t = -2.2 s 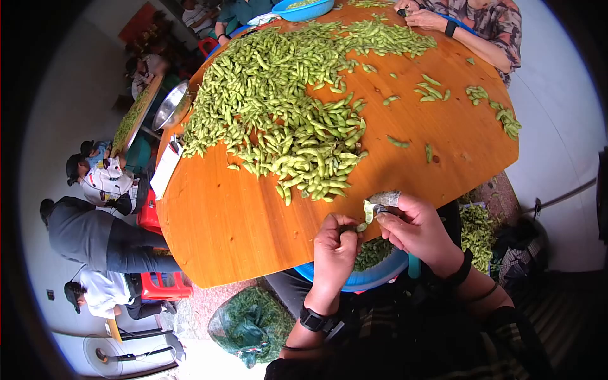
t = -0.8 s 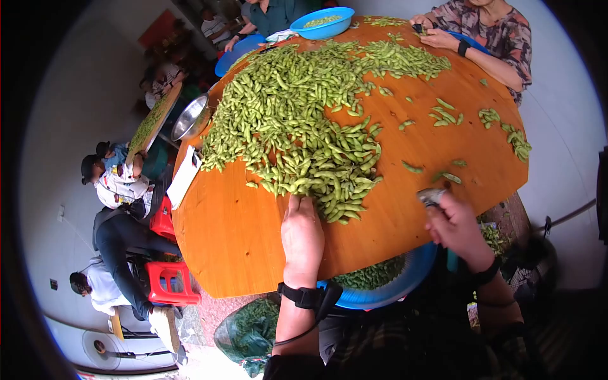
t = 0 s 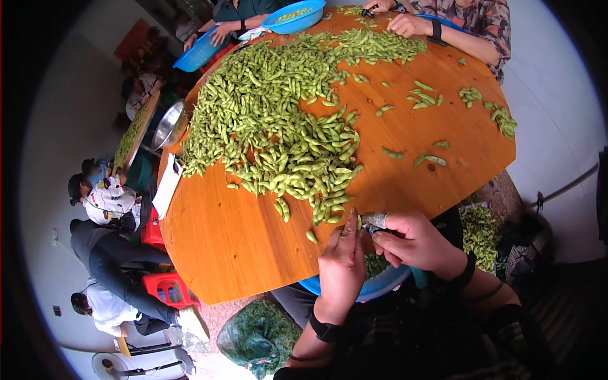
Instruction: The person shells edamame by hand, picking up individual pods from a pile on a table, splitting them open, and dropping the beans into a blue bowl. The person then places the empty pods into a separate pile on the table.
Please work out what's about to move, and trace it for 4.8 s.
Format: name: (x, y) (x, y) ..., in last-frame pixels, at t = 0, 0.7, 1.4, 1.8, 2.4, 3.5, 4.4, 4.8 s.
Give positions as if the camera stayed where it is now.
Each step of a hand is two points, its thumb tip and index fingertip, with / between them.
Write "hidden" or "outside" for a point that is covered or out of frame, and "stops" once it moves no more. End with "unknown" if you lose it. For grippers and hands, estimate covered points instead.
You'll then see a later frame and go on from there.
small knife with teal handle: (418, 240) (404, 255) (402, 255) (399, 244) (396, 249) (398, 265) (395, 270) (393, 268)
green edamame pod: (359, 223) (362, 232) (362, 226) (371, 228) (368, 234) (416, 160) stops
short green edamame pod: (312, 237) (312, 237) (312, 237) (312, 237) (312, 237) (345, 241) (356, 240) (363, 245)
left hand: (357, 238)/(354, 212) (355, 237)/(361, 220) (360, 234)/(363, 215) (372, 239)/(370, 216) (358, 241)/(363, 232) (342, 244)/(347, 237) (352, 244)/(357, 231) (361, 249)/(356, 228)

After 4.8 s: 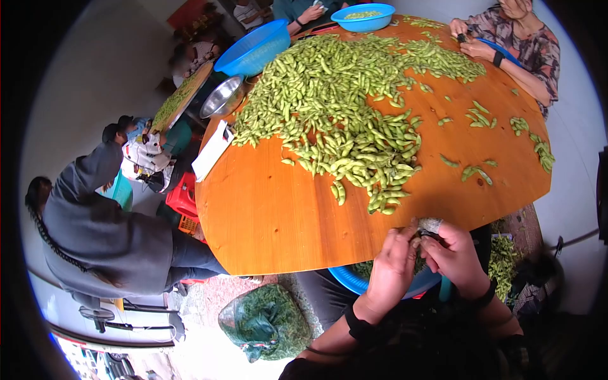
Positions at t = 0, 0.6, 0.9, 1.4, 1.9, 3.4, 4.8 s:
small knife with teal handle: (439, 264) (436, 268) (441, 264) (443, 257) (493, 215) (458, 260) (453, 249)
short green edamame pod: (417, 237) (410, 239) (405, 234) (413, 228) (476, 173) stops
left hand: (412, 242)/(412, 221) (407, 240)/(408, 226) (399, 233)/(408, 222) (397, 247)/(401, 233) (393, 204)/(398, 186) (423, 236)/(422, 210) (425, 240)/(424, 203)
right hand: (424, 241)/(418, 241) (422, 242)/(417, 246) (419, 242)/(413, 243) (428, 236)/(422, 228) (487, 190)/(485, 191) (437, 237)/(435, 247) (430, 229)/(435, 234)

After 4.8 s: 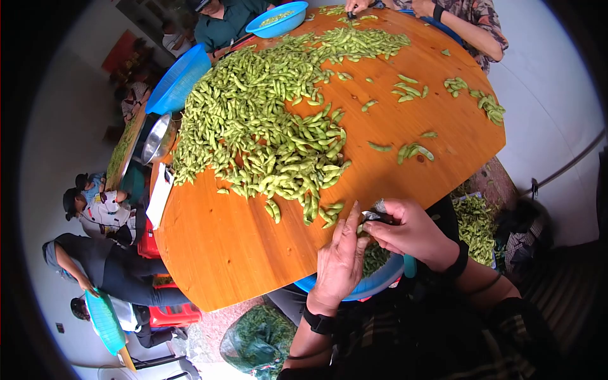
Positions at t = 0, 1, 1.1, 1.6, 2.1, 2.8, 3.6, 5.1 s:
small knife with teal handle: (399, 242) (392, 241) (397, 237) (439, 195) (400, 242) (399, 257) (393, 246) (428, 208)
large green edamame pod: (362, 228) (365, 240) (368, 237) (396, 151) stops
green edamame pod: hidden hidden hidden hidden (349, 220) (359, 236) (348, 224) (406, 153)
left hand: (368, 239)/(353, 203) (353, 245)/(367, 240) (351, 251)/(366, 246) (331, 245)/(334, 232) (350, 233)/(344, 217) (356, 242)/(352, 227) (345, 230)/(350, 213) (335, 217)/(331, 209)
right hand: (366, 228)/(375, 232) (368, 233)/(373, 234) (373, 224)/(378, 225) (424, 171)/(415, 161) (372, 222)/(366, 227) (370, 240)/(363, 242) (368, 236)/(358, 232) (408, 184)/(393, 174)

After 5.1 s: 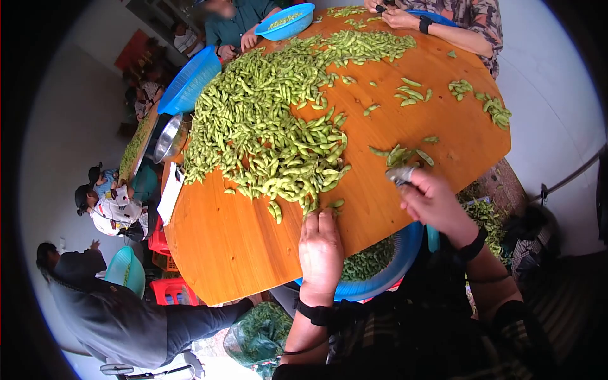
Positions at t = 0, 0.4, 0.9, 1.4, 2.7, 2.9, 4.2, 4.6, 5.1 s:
small knife with teal handle: (424, 215) (395, 251) (393, 253) (389, 253) (405, 238) (401, 242) (394, 257) (419, 224) (433, 213)
green edamame pod: hidden (347, 221) (347, 226) (342, 229) (405, 159) (405, 159) (405, 159) (405, 159) hidden
green edamame pod: (337, 203) (337, 203) (337, 203) (337, 203) (353, 212) (354, 216) (343, 231) (384, 186) (386, 165)
left hand: (332, 220)/(329, 212) (347, 229)/(345, 214) (349, 233)/(345, 223) (333, 231)/(339, 216) (350, 220)/(349, 210) (353, 227)/(352, 209) (352, 234)/(353, 219) (338, 259)/(336, 245) (337, 216)/(334, 205)
right hand: (404, 190)/(390, 179) (362, 230)/(364, 237) (360, 235)/(361, 234) (359, 233)/(349, 231) (381, 214)/(368, 210) (372, 225)/(371, 234) (362, 237)/(352, 235) (401, 197)/(393, 187) (416, 193)/(414, 182)

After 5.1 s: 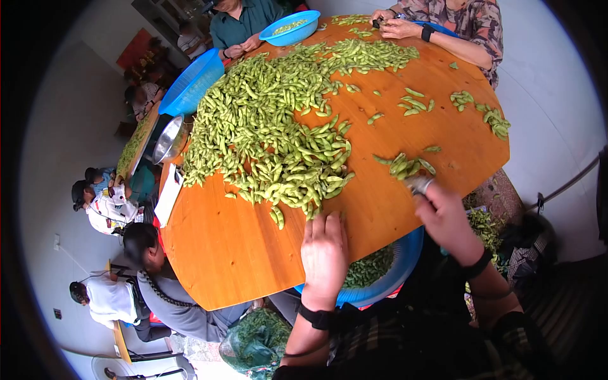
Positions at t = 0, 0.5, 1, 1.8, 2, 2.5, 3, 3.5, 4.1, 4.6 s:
small knife with teal handle: (435, 220) (394, 263) (397, 269) (396, 268) (395, 268) (393, 270) (427, 221) (429, 217) (418, 236) (398, 259)
green edamame pod: (342, 224) (346, 236) (354, 241) (355, 243) (353, 243) (347, 245) (396, 184) (390, 181) stops
green edamame pod: hidden hidden hidden hidden hidden hidden hidden hidden (315, 215) (354, 230)
left hand: (340, 223)/(338, 211) (350, 243)/(345, 233) (352, 249)/(349, 236) (353, 251)/(349, 248) (353, 251)/(350, 248) (351, 247)/(349, 240) (350, 273)/(351, 264) (335, 221)/(329, 219) (331, 223)/(325, 218) (355, 241)/(350, 221)
right hand: (420, 201)/(417, 190) (368, 247)/(368, 246) (367, 251)/(370, 258) (368, 254)/(368, 260) (365, 253)/(366, 255) (361, 256)/(355, 256) (409, 193)/(404, 190) (411, 188)/(405, 187) (397, 213)/(385, 210) (370, 242)/(369, 249)

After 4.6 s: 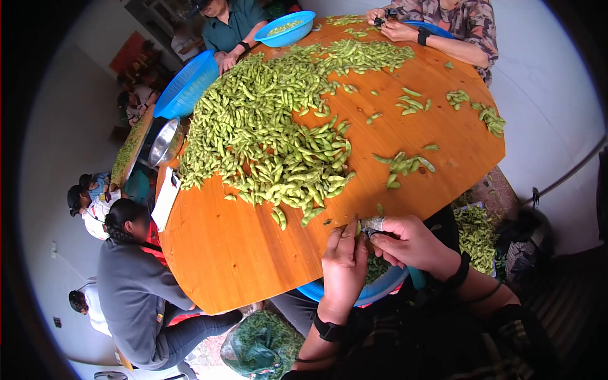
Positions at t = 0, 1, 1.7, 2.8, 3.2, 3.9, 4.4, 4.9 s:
small knife with teal handle: (403, 255) (401, 260) (399, 261) (405, 263) (403, 259) (396, 259) (408, 246) (438, 198)
green edamame pod: (358, 228) (362, 233) (349, 233) (360, 240) (357, 233) (352, 233) (369, 216) (409, 164)
left hand: (359, 238)/(354, 219) (364, 240)/(363, 233) (359, 236)/(358, 229) (361, 248)/(362, 229) (354, 236)/(362, 224) (347, 236)/(353, 226) (340, 250)/(350, 240) (368, 273)/(371, 265)
right hand: (374, 239)/(374, 246) (375, 243)/(374, 248) (375, 247)/(376, 247) (376, 245)/(368, 249) (375, 245)/(365, 240) (370, 243)/(361, 235) (385, 226)/(375, 213) (424, 160)/(419, 165)

